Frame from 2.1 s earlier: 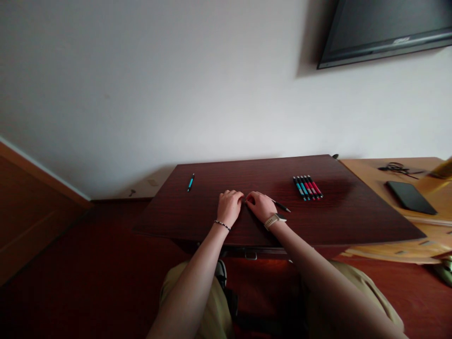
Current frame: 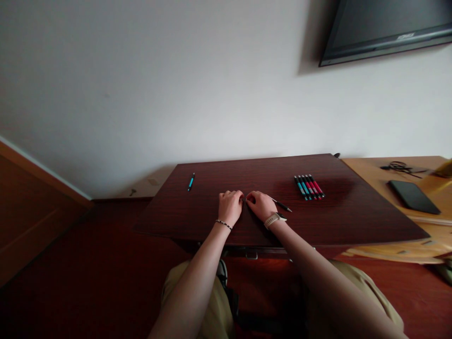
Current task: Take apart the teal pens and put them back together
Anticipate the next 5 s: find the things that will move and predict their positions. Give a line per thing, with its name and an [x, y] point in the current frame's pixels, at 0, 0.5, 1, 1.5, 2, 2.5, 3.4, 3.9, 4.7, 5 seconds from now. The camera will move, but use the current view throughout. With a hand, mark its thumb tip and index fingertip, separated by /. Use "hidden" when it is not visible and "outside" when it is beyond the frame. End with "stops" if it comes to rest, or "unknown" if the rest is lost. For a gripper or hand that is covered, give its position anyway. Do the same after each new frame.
thin white ink refill: hidden [249, 200] [273, 199] [267, 202] [265, 200] [267, 201] [267, 204] [263, 203] [258, 206] [259, 207]
left hand: [241, 200]/[244, 199] [244, 200]/[245, 196] [250, 200]/[253, 197] [261, 203]/[263, 202] [263, 202]/[264, 203] [265, 202]/[265, 204] [259, 204]/[259, 206] [253, 202]/[254, 206] [257, 211]/[252, 212] [259, 215]/[251, 213]
right hand: [249, 201]/[247, 200] [254, 201]/[253, 198] [281, 199]/[281, 201] [272, 202]/[272, 203] [267, 201]/[269, 203] [270, 203]/[269, 203] [277, 204]/[276, 205] [280, 204]/[279, 206] [268, 216]/[264, 216] [267, 218]/[262, 217]

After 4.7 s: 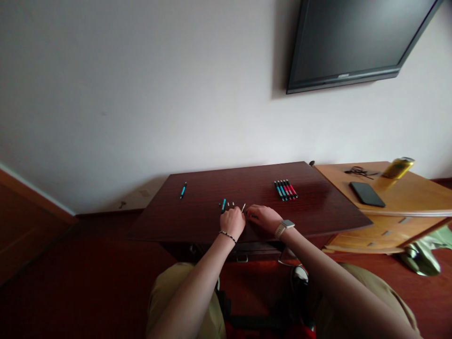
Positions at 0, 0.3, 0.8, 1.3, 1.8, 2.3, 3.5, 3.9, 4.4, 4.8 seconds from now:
left hand: [242, 214]/[238, 215] [244, 216]/[237, 216] [240, 222]/[238, 221] [241, 218]/[239, 217] [240, 215]/[237, 215] [238, 212]/[236, 212] [236, 210]/[233, 211] [235, 211]/[233, 212] [241, 211]/[239, 212] [250, 211]/[248, 211]
right hand: [251, 217]/[248, 217] [250, 219]/[247, 218] [251, 220]/[249, 221] [248, 217]/[245, 217] [245, 216]/[242, 214] [243, 215]/[240, 214] [243, 214]/[241, 216] [242, 215]/[241, 216] [248, 207]/[248, 208] [260, 195]/[259, 199]

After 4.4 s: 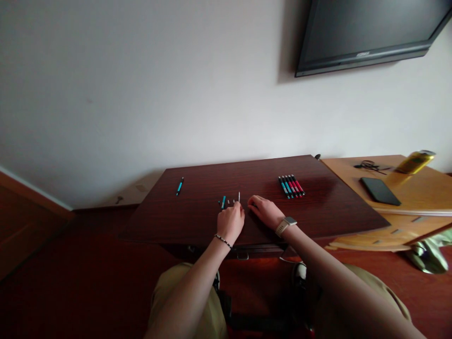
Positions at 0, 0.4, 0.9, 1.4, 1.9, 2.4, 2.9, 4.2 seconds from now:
black pen barrel: hidden [261, 201] [274, 195] [274, 197] [271, 197] [271, 194] [261, 199] [249, 201]
left hand: [242, 210]/[239, 211] [252, 210]/[250, 210] [259, 208]/[257, 209] [259, 208]/[258, 209] [260, 209]/[258, 210] [259, 211]/[257, 211] [249, 215]/[247, 215] [237, 217]/[236, 218]
right hand: [250, 206]/[250, 206] [263, 193]/[263, 197] [274, 189]/[278, 188] [272, 192]/[276, 192] [269, 194]/[272, 190] [267, 188]/[270, 188] [254, 198]/[252, 198] [246, 202]/[250, 199]

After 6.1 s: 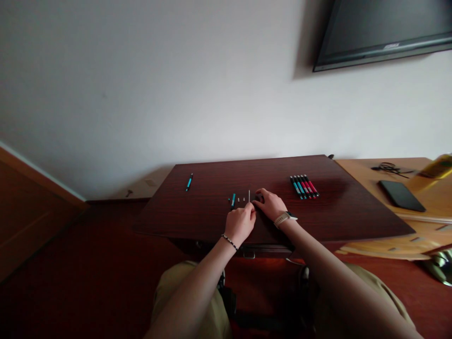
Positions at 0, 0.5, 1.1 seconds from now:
black pen barrel: [258, 198] [263, 199] [269, 204]
right hand: [255, 201]/[256, 195] [267, 201]/[262, 196] [270, 198]/[271, 194]

